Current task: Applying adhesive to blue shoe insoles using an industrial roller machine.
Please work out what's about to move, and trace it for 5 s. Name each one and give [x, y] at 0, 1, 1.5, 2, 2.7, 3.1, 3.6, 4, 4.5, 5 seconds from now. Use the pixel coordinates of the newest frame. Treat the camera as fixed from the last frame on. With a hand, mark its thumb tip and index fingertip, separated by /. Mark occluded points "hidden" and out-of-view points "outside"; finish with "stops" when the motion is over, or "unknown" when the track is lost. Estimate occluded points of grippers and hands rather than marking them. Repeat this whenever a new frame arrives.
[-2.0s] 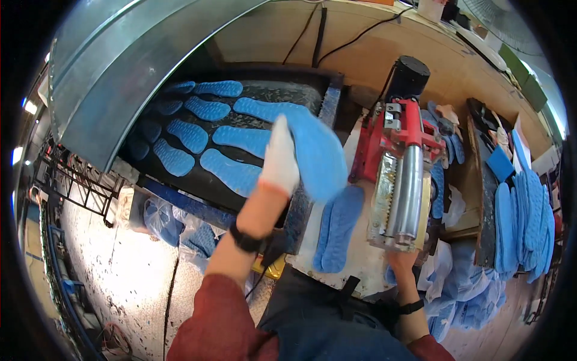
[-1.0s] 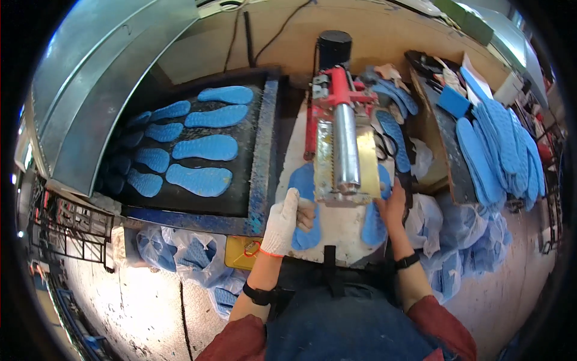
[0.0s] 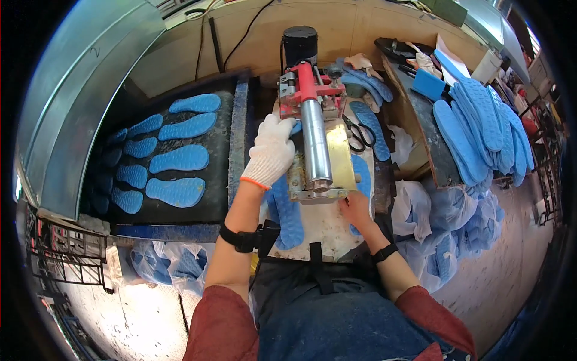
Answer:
blue shoe insole: [295, 127] [272, 191] [268, 146] [276, 158] [239, 239] [243, 240] [235, 248] [243, 241] [248, 239] [255, 228]
left hand: [281, 138]/[289, 119] [257, 168]/[265, 149] [261, 142]/[260, 125] [268, 164]/[271, 154] [203, 238]/[208, 225] [202, 240]/[210, 226] [193, 249]/[202, 234] [204, 239]/[213, 227] [221, 238]/[220, 226] [223, 217]/[228, 202]
right hand: [341, 198]/[341, 193] [340, 199]/[342, 196] [341, 199]/[342, 196] [340, 200]/[342, 198] [345, 176]/[344, 170] [343, 173]/[343, 169] [344, 177]/[344, 173] [346, 177]/[345, 177] [345, 185]/[345, 178] [328, 231]/[316, 223]

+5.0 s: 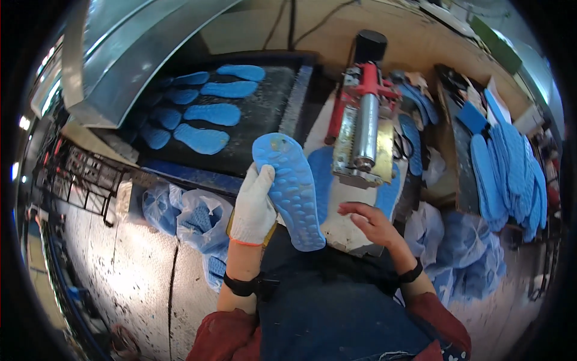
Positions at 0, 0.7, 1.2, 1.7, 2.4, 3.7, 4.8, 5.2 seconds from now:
blue shoe insole: [291, 190] [344, 204] [418, 194] [389, 133] [321, 159] [239, 128] stops
blue shoe insole: [321, 180] [321, 180] [321, 180] [321, 180] [321, 180] [377, 137] [270, 115] [265, 112]
blue shoe insole: [388, 194] [388, 194] [388, 194] [388, 194] [388, 194] [388, 194] [383, 217] [416, 164]
left hand: [269, 167]/[277, 157] [321, 193]/[323, 167] [279, 139]/[279, 145] [310, 126]/[318, 93] [308, 150]/[324, 146] [340, 101]/[336, 85] [241, 106]/[254, 108] [245, 112]/[253, 106]
right hand: [352, 217]/[344, 207] [357, 222]/[352, 189] [423, 205]/[430, 188] [406, 163]/[399, 144] [349, 190]/[348, 182] [420, 169]/[425, 155] [391, 199]/[398, 190] [419, 176]/[424, 160]

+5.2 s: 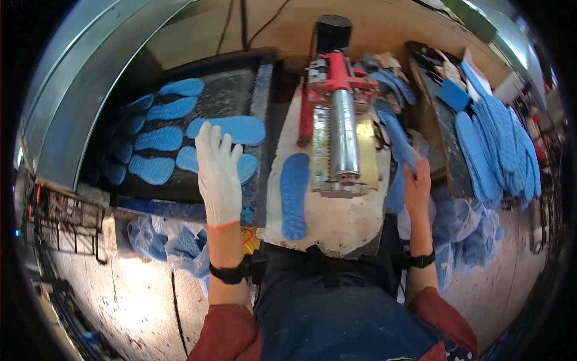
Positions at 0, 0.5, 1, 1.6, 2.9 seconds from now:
blue shoe insole: [400, 155] [355, 142] [293, 205] [236, 96] [230, 93]
blue shoe insole: [294, 196] [294, 196] [306, 199] [319, 203] [275, 177]
left hand: [201, 138]/[210, 126] [322, 133]/[307, 101] [263, 174]/[289, 167] [212, 87]/[224, 87] [247, 160]/[279, 161]
right hand: [406, 168]/[409, 150] [421, 165]/[421, 155] [310, 192]/[313, 168] [337, 191]/[343, 178] [348, 195]/[353, 185]

